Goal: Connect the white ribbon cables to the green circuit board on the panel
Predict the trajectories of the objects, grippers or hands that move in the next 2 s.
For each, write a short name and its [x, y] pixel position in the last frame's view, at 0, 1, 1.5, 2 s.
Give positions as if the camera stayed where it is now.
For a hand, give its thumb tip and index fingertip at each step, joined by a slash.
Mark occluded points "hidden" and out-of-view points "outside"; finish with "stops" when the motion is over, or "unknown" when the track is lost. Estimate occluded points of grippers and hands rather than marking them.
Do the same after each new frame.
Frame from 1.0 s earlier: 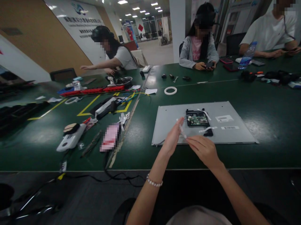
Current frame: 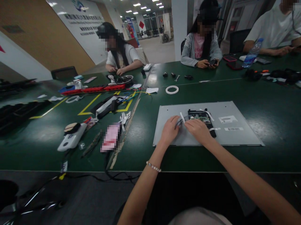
white ribbon strip: [182, 117] [181, 120] [183, 124] [183, 124]
left hand: [176, 127]/[181, 118] [183, 125]/[184, 119] [184, 126]/[183, 116] [190, 131]/[183, 114]
right hand: [188, 127]/[185, 125] [182, 140]/[182, 130] [184, 151]/[184, 136] [223, 129]/[219, 118]

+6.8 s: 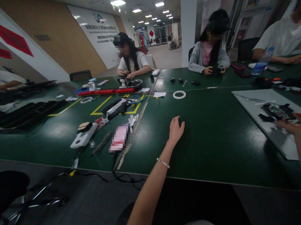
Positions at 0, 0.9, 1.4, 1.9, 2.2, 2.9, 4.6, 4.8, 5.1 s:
green circuit board in black bracket: hidden hidden hidden [272, 86] [232, 108] [201, 120] [202, 122] stops
white ribbon strip: [267, 103] hidden hidden [255, 76] [215, 104] [186, 120] stops
white ribbon strip: hidden hidden hidden [268, 101] [241, 120] [214, 129] [209, 132] stops
left hand: [184, 122]/[181, 116] [184, 123]/[181, 117] [184, 124]/[181, 117] [184, 123]/[181, 117] [183, 122]/[180, 115] [185, 120]/[186, 115] [200, 131]/[194, 137] stops

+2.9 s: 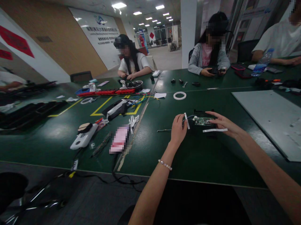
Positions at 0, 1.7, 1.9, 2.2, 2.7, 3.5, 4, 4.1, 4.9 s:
grey metal display panel: [277, 119] [277, 119] [277, 119] [277, 119] [277, 119] [277, 119] [278, 118] [278, 118] [268, 117]
green circuit board in black bracket: [202, 121] [203, 123] [203, 123] [203, 123] [203, 123] [203, 123] [203, 122] [203, 122] [188, 119]
white ribbon strip: [215, 130] [210, 133] [210, 133] [210, 133] [210, 133] [210, 133] [210, 133] [210, 133] [197, 130]
white ribbon strip: hidden hidden hidden hidden [179, 133] [186, 124] [188, 118] [188, 118] [170, 121]
left hand: [186, 121]/[186, 116] [201, 132]/[195, 138] [201, 133]/[195, 137] [201, 133]/[195, 138] [192, 129]/[194, 130] [199, 128]/[199, 111] [200, 129]/[202, 111] [200, 129]/[202, 111] [188, 128]/[185, 109]

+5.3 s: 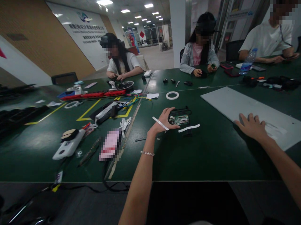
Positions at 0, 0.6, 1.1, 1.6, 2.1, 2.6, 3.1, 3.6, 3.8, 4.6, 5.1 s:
grey metal display panel: [248, 113] [234, 117] [223, 121] [211, 127] [208, 129] [204, 131] stops
green circuit board in black bracket: [179, 119] [179, 119] [181, 119] [181, 121] [189, 124] [195, 126] [199, 128] stops
white ribbon strip: [189, 128] [190, 128] [191, 128] [192, 130] [199, 134] [207, 136] [210, 139] [211, 138] [211, 137] [209, 137] [213, 136]
white ribbon strip: [160, 123] [161, 123] [161, 123] [162, 124] [169, 126] [178, 130] [183, 132] stops
left hand: [179, 128]/[175, 108] [180, 128]/[176, 108] [180, 128]/[176, 108] [180, 129]/[177, 108] [188, 132]/[184, 111] [196, 135]/[189, 114] [201, 137]/[193, 116] [200, 137]/[193, 116] unknown
right hand: [236, 122]/[241, 115] [227, 130]/[227, 120] [222, 136]/[219, 124] [217, 146]/[210, 131] [217, 149]/[208, 134] [222, 144]/[213, 137] [228, 135]/[220, 136] [226, 132]/[222, 128] [224, 135]/[219, 128] [222, 138]/[218, 137] [225, 136]/[223, 134]

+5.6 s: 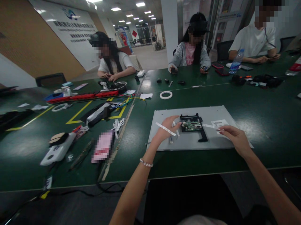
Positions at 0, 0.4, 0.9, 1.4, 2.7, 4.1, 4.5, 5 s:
white ribbon strip: [210, 126] [206, 130] [207, 129] [206, 133] [205, 132] [200, 133] stops
white ribbon strip: [166, 129] [169, 134] [170, 134] [182, 137] [190, 140] [199, 115] [199, 118] [200, 119]
left hand: [181, 124]/[180, 117] [177, 130]/[176, 122] [183, 138]/[177, 121] [200, 131]/[198, 131] [195, 134]/[191, 134] [192, 116]/[194, 112] [195, 118]/[196, 115] [194, 118]/[196, 116]
right hand: [222, 132]/[220, 130] [219, 134]/[216, 133] [220, 134]/[217, 132] [215, 136]/[212, 135] [216, 130]/[217, 125] [205, 118]/[204, 117] [205, 120]/[203, 119] [204, 122]/[206, 119]

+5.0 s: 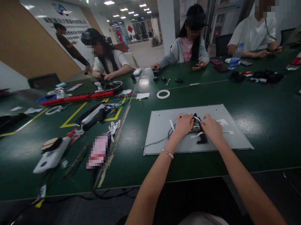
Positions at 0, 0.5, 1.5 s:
left hand: [192, 119]/[195, 116] [192, 120]/[194, 115] [174, 154]/[174, 143]
right hand: [203, 123]/[205, 120] [205, 123]/[206, 120] [209, 126]/[208, 120]

